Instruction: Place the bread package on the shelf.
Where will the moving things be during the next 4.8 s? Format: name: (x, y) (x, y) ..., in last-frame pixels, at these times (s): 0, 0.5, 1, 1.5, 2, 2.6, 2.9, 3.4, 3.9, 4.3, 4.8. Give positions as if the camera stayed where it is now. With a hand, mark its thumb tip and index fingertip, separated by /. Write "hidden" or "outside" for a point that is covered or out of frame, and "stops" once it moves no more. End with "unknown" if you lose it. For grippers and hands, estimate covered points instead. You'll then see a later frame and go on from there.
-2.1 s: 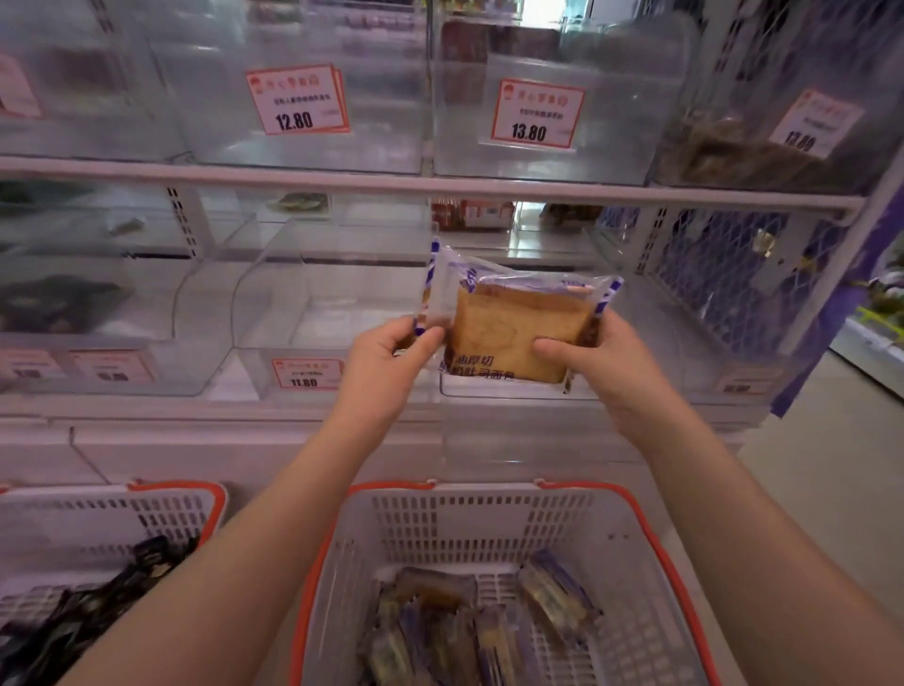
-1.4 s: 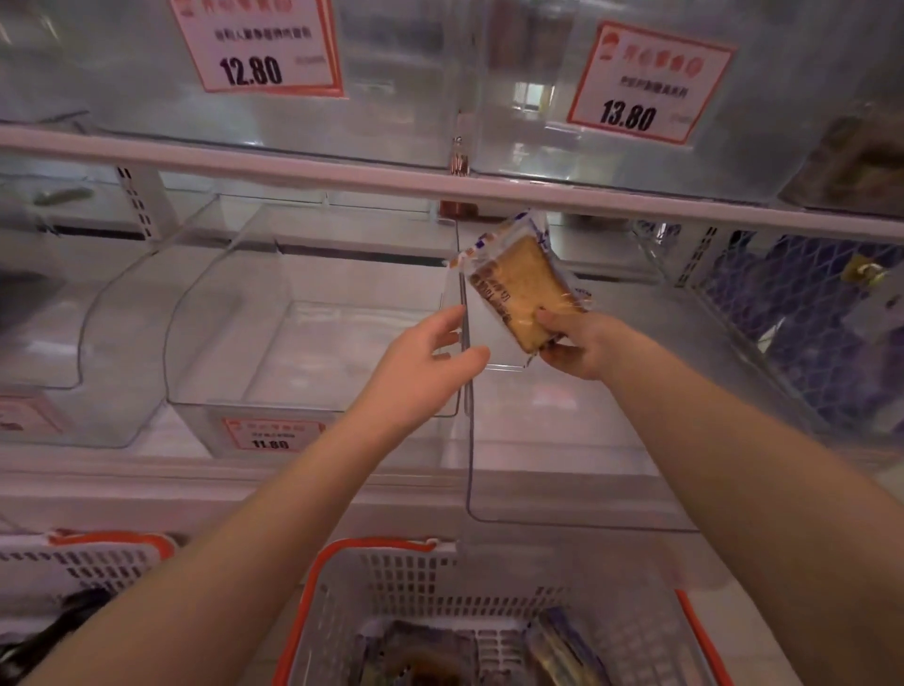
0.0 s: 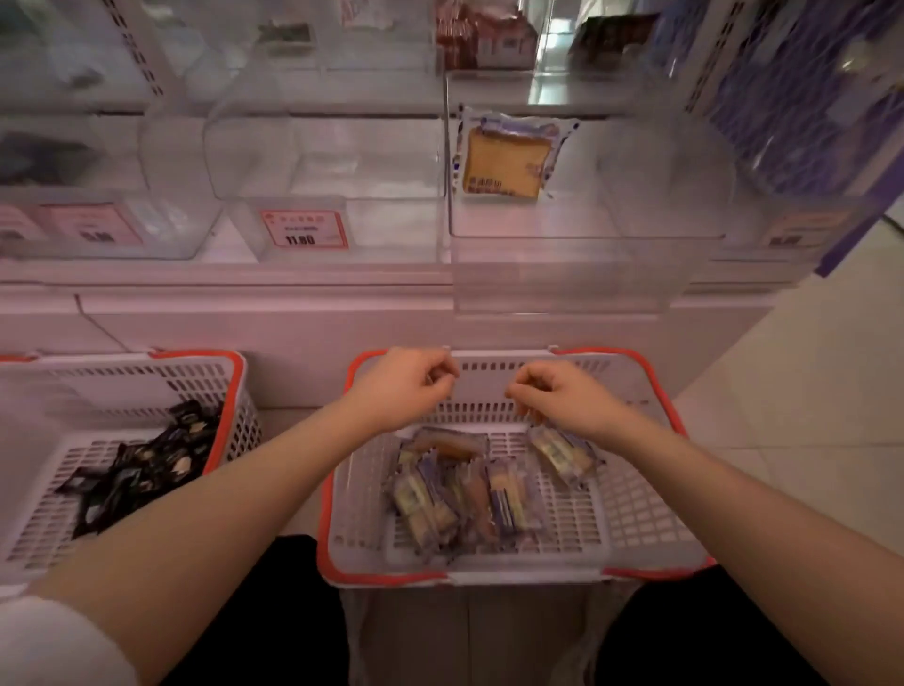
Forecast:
wrapped toast bread slice: (422, 505) (433, 508) (429, 508) (480, 456) (507, 359) (515, 328) (513, 280) (549, 136) (522, 185) (517, 184) (513, 183)
left hand: (449, 374)/(457, 373) (418, 510)/(406, 520) (430, 520)/(423, 488) (457, 452)/(458, 432) (447, 308)/(474, 344) (434, 262)/(471, 270) (420, 194)/(458, 190) (455, 145)/(433, 131) (457, 154)/(452, 128) (458, 148)/(452, 128) (449, 331)/(442, 314)
right hand: (507, 387)/(511, 402) (476, 504)/(483, 507) (449, 508)/(455, 518) (483, 403)/(478, 411) (587, 321)/(589, 330) (616, 278)/(627, 292) (555, 260)/(558, 233) (565, 138)/(576, 132) (530, 171)/(546, 159) (525, 182)/(534, 180) (526, 310)/(520, 313)

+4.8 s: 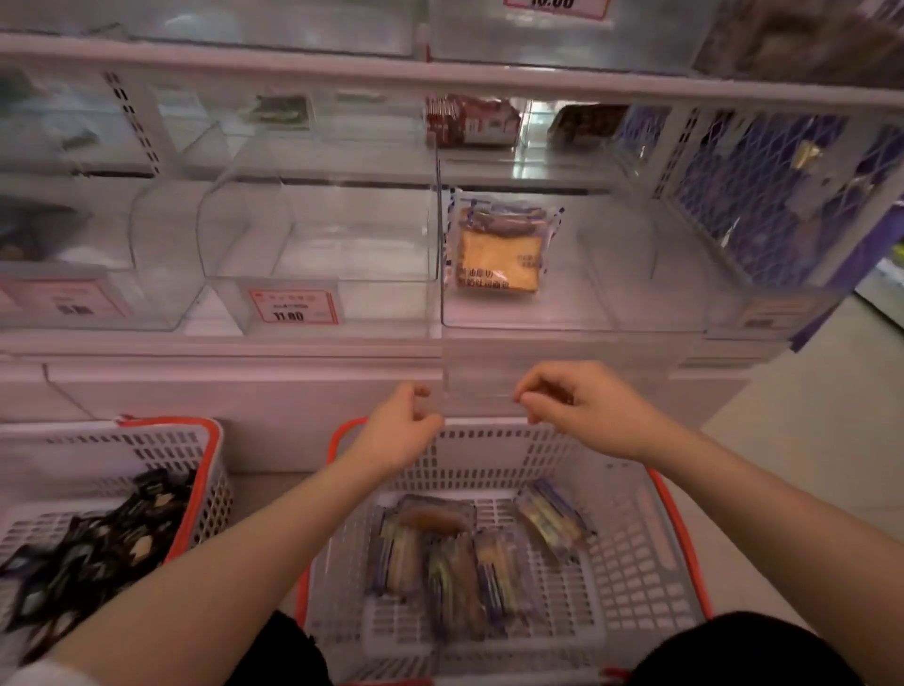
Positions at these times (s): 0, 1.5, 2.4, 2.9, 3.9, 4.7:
wrapped toast bread slice: (452, 584) (445, 532) (488, 421) (510, 378) (509, 262) (498, 273)
left hand: (439, 412)/(431, 392) (423, 509)/(427, 521) (426, 442)/(443, 449) (415, 358)/(456, 381) (466, 297)/(454, 243) (416, 319)/(429, 315)
right hand: (518, 400)/(513, 405) (465, 587)/(456, 546) (542, 440)/(558, 427) (599, 362)/(608, 375) (531, 269)/(545, 258) (504, 233)/(498, 224)

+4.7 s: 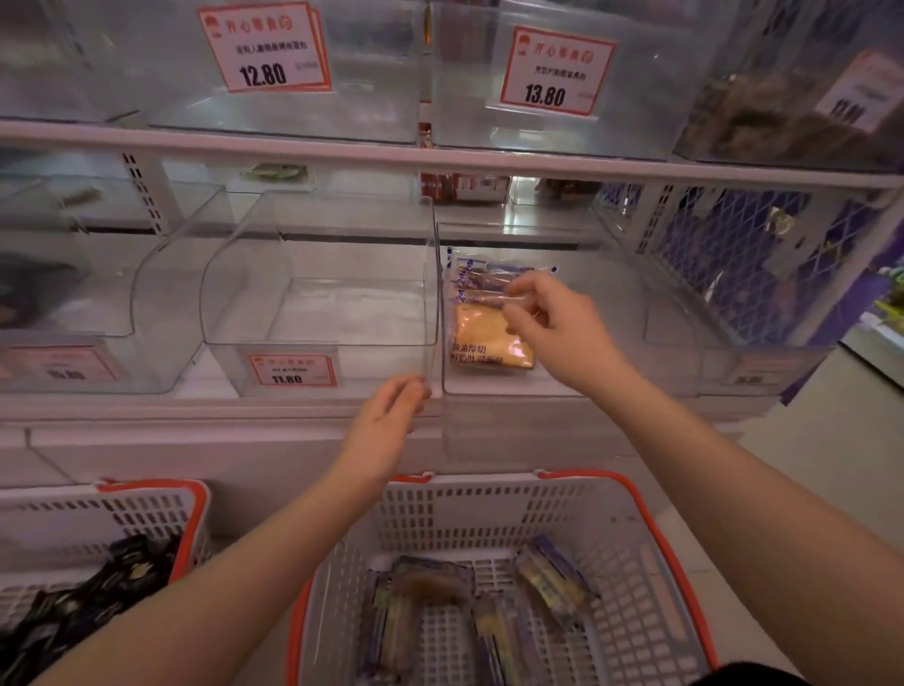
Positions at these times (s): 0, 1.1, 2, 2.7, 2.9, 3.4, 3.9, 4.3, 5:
wrapped toast bread slice: (431, 581) (431, 580) (468, 628) (533, 565) (543, 541) (503, 486) (586, 303) (513, 335) (507, 378)
left hand: (417, 384)/(430, 378) (392, 583)/(394, 591) (464, 550)/(466, 525) (449, 482)/(464, 492) (473, 506)/(484, 501) (400, 430)/(411, 458) (428, 354)/(407, 325) (457, 372)/(444, 333) (417, 388)/(434, 391)
right hand: (504, 303)/(497, 292) (490, 629)/(500, 650) (486, 628)/(483, 617) (599, 518)/(606, 526) (603, 496)/(599, 499) (581, 456)/(578, 459) (602, 338)/(619, 322) (537, 348)/(543, 335) (539, 341)/(527, 345)

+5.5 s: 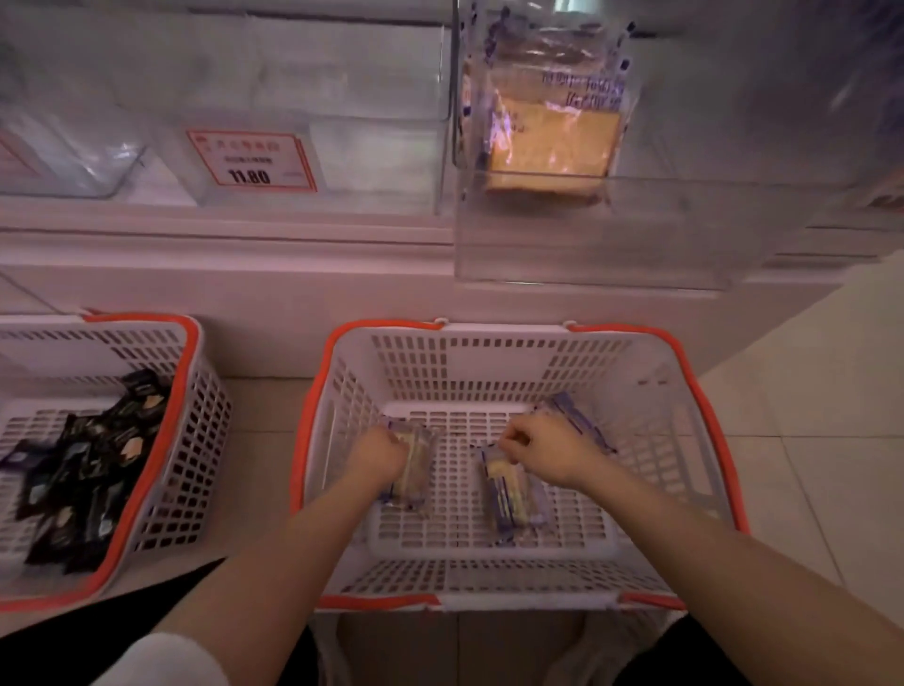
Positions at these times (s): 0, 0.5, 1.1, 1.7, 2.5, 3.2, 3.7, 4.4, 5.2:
wrapped toast bread slice: (407, 461) (405, 453) (447, 473) (483, 441) (489, 365) (539, 443) (541, 255) (583, 125) (548, 176)
left hand: (398, 444)/(399, 459) (431, 482)/(388, 451) (430, 476)/(426, 458) (415, 345)/(487, 401) (394, 247)/(450, 271) (548, 423)/(537, 365) (468, 260)/(463, 230) (517, 139)/(462, 50) (461, 252)/(426, 233)
right hand: (501, 438)/(513, 458) (505, 488)/(516, 507) (509, 469)/(505, 465) (548, 435)/(555, 442) (598, 348)/(607, 365) (541, 379)/(548, 380) (605, 331)/(602, 276) (616, 142)/(657, 114) (618, 157)/(605, 156)

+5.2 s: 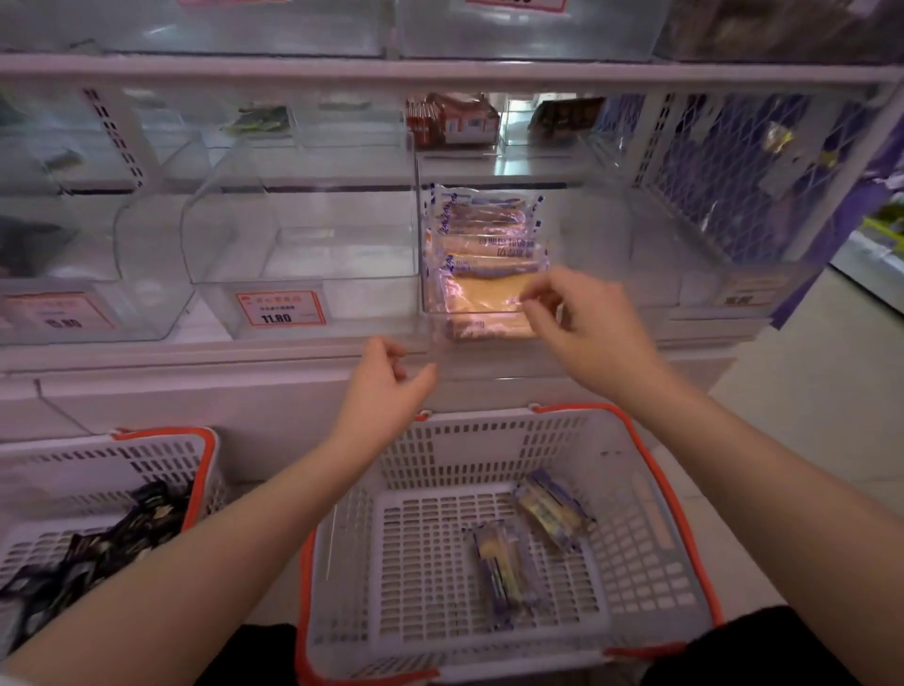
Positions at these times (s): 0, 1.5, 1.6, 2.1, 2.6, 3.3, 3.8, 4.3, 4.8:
wrapped toast bread slice: (504, 570) (492, 568) (505, 561) (501, 526) (470, 517) (499, 363) (484, 348) (522, 261) (524, 264)
left hand: (434, 363)/(408, 351) (489, 581)/(480, 546) (495, 569)/(483, 540) (483, 521)/(476, 504) (498, 501)/(487, 432) (419, 350)/(440, 358) (399, 339)/(418, 336) (424, 311)/(405, 274) (450, 341)/(425, 276)
right hand: (525, 303)/(518, 301) (491, 549)/(501, 560) (511, 503)/(513, 526) (534, 494)/(539, 490) (481, 510)/(479, 468) (573, 349)/(540, 358) (562, 325)/(544, 346) (559, 265)/(559, 256) (558, 269)/(554, 266)

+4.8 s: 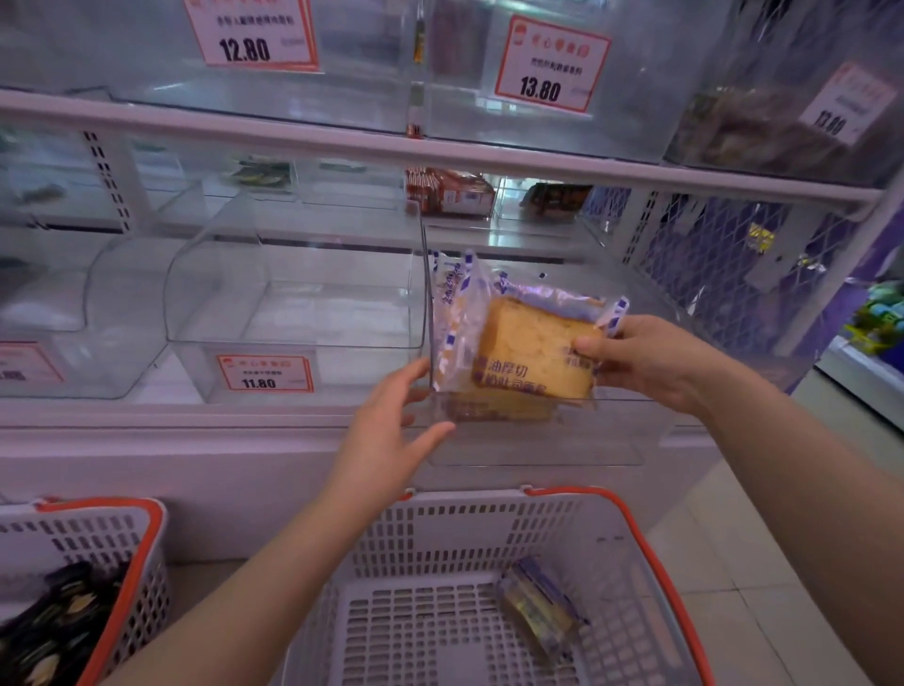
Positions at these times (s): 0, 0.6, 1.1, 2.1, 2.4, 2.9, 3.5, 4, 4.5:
wrapped toast bread slice: (534, 344) (499, 395) (504, 403) stops
wrapped toast bread slice: (540, 608) (540, 608) (540, 608) (497, 635) (498, 634) (442, 581) (482, 553) (528, 585) (499, 563)
left hand: (453, 422)/(430, 350) (437, 429)/(429, 366) (445, 610)/(442, 607) (422, 655)/(424, 656) (469, 598)/(465, 574) (406, 533)/(407, 529) (393, 482)/(391, 501) (506, 581)/(514, 523) (507, 525)/(506, 486)
right hand: (569, 351)/(565, 348) (536, 377)/(562, 382) (546, 622)/(567, 642) (491, 675)/(515, 646) (516, 619)/(474, 643) (521, 518)/(509, 528) (573, 478)/(564, 498) (511, 525)/(517, 536) (548, 552)/(569, 543)

